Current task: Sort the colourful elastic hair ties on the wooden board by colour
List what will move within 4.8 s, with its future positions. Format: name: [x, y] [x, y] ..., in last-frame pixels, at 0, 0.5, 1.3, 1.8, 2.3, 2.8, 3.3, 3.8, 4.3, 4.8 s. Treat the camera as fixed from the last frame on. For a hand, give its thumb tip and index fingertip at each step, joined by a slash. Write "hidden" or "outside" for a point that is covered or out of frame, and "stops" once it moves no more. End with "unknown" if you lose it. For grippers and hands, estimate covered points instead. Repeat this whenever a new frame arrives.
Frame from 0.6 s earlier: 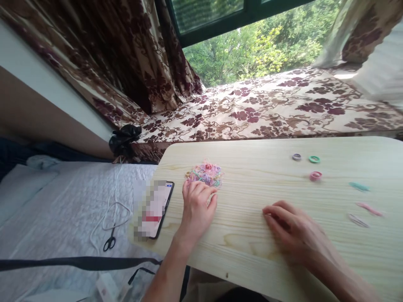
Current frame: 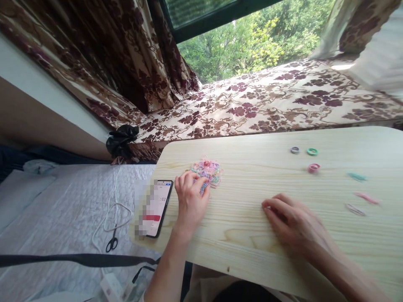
thick purple hair tie: hidden hidden hidden [203, 195] [205, 196] [240, 207] [248, 214] [263, 212] [265, 207] [263, 208]
left hand: [206, 184]/[209, 181] [208, 180]/[210, 180] [201, 193]/[207, 192] [207, 188]/[211, 189] [210, 190]/[216, 188] [236, 203]/[242, 197] [242, 206]/[248, 200] [226, 199]/[232, 194] [224, 198]/[230, 195] [223, 199]/[228, 195]
right hand: [267, 207]/[264, 209] [268, 207]/[263, 208] [267, 206]/[264, 209] [268, 206]/[263, 209] [268, 206]/[264, 208] [251, 207]/[241, 202] [254, 209]/[252, 218] [270, 213]/[264, 215] [292, 174]/[290, 180] [267, 206]/[268, 211]

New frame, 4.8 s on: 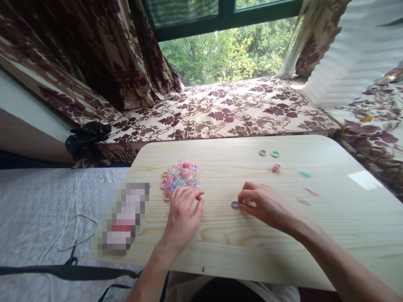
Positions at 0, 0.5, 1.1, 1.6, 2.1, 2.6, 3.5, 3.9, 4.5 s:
thick purple hair tie: [236, 205] [267, 148] [264, 152] stops
thin pink elastic band: hidden hidden hidden hidden [180, 203] [180, 204] [207, 213] [217, 216] [231, 210]
left hand: [200, 199]/[205, 195] [200, 200]/[205, 196] [191, 195]/[197, 192] [175, 194]/[178, 194] [176, 203]/[178, 205] [179, 205]/[179, 210] [203, 212]/[207, 217] [210, 213]/[215, 218] [210, 209]/[214, 212]
right hand: [239, 203]/[240, 207] [271, 148]/[272, 151] [271, 153]/[270, 158] [236, 200]/[234, 205] [236, 201]/[235, 204] [237, 200]/[234, 204] [232, 207]/[228, 208] [223, 214]/[218, 211] [238, 210]/[232, 214]

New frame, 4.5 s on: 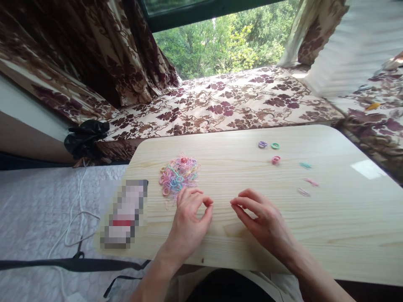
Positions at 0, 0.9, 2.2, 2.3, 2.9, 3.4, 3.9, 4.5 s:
thin pink elastic band: [230, 203] [316, 182] [312, 183] [312, 183] [312, 183] [312, 183] [312, 183] [321, 192]
left hand: [208, 202]/[213, 206] [206, 199]/[209, 197] [185, 194]/[187, 194] [180, 195]/[182, 196] [193, 198]/[196, 199] [216, 198]/[217, 196] [227, 194]/[227, 192] [233, 188]/[233, 186]
right hand: [236, 203]/[230, 207] [319, 180]/[318, 182] [243, 203]/[236, 203] [235, 205]/[229, 206] [275, 197]/[266, 190] [322, 190]/[304, 182] [342, 200]/[321, 188] [335, 195]/[327, 192]

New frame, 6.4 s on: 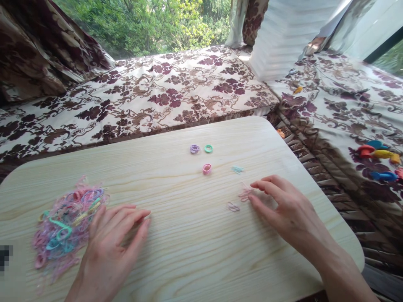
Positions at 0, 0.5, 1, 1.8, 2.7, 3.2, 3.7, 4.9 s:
small bunch of thin pink elastics: [246, 190] [248, 190] [248, 189] [248, 193] [246, 195] [251, 183] [246, 185] hidden
left hand: [147, 222]/[148, 217] [148, 222]/[148, 217] [148, 222]/[148, 217] [146, 222]/[148, 217] [144, 222]/[146, 218] [138, 226]/[141, 220] [86, 250]/[94, 242] [30, 285]/[35, 294]
right hand: [252, 193]/[251, 187] [255, 187]/[254, 190] [258, 192]/[257, 192] [262, 191]/[258, 192] [251, 193]/[246, 188] [255, 184]/[254, 183] [249, 199]/[245, 193] [149, 249]/[154, 241]

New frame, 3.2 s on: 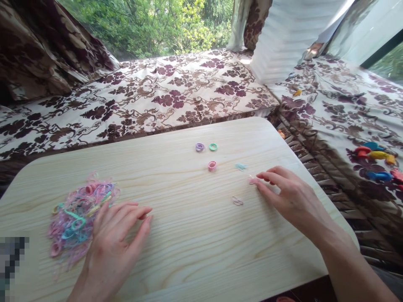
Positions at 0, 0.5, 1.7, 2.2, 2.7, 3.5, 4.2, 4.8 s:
thin pink elastic band: hidden hidden [58, 266] [73, 279] [118, 279] [128, 283] [133, 290] [215, 236]
left hand: [149, 218]/[151, 212] [101, 238]/[108, 232] [47, 272]/[52, 281] [66, 278]/[70, 287] [107, 283]/[113, 291] [121, 288]/[126, 284] [125, 283]/[128, 300] [127, 259]/[133, 255]
right hand: [258, 180]/[256, 179] [253, 193]/[249, 188] [159, 239]/[163, 233] [156, 244]/[159, 240] [134, 275]/[129, 271] [130, 277]/[136, 296] [144, 296]/[139, 288] [219, 238]/[217, 237]

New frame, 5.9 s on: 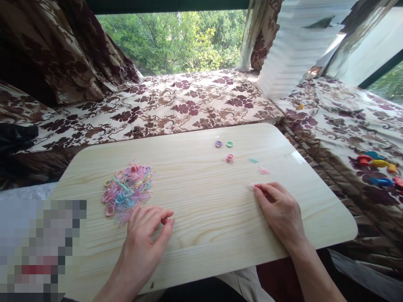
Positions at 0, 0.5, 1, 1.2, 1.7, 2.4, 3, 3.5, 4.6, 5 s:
thin pink elastic band: [251, 185] [268, 171] [266, 171] hidden hidden hidden hidden hidden hidden hidden
thin pink elastic band: hidden hidden hidden hidden hidden [134, 213] [153, 220] [175, 222] [240, 186] [270, 169]
left hand: [170, 219]/[173, 216] [171, 221]/[174, 217] [167, 217]/[170, 213] [158, 212]/[162, 212] [122, 217]/[126, 220] [130, 215]/[125, 220] [151, 220]/[154, 227] [168, 222]/[172, 228] [160, 214]/[165, 212] [157, 214]/[161, 212]
right hand: [254, 187]/[252, 189] [273, 169]/[270, 171] [278, 175]/[273, 174] [244, 190]/[241, 187] [193, 214]/[192, 211] [194, 212]/[193, 209] [187, 216]/[184, 218] [183, 221]/[181, 223] [243, 189]/[241, 189] [271, 168]/[272, 171]

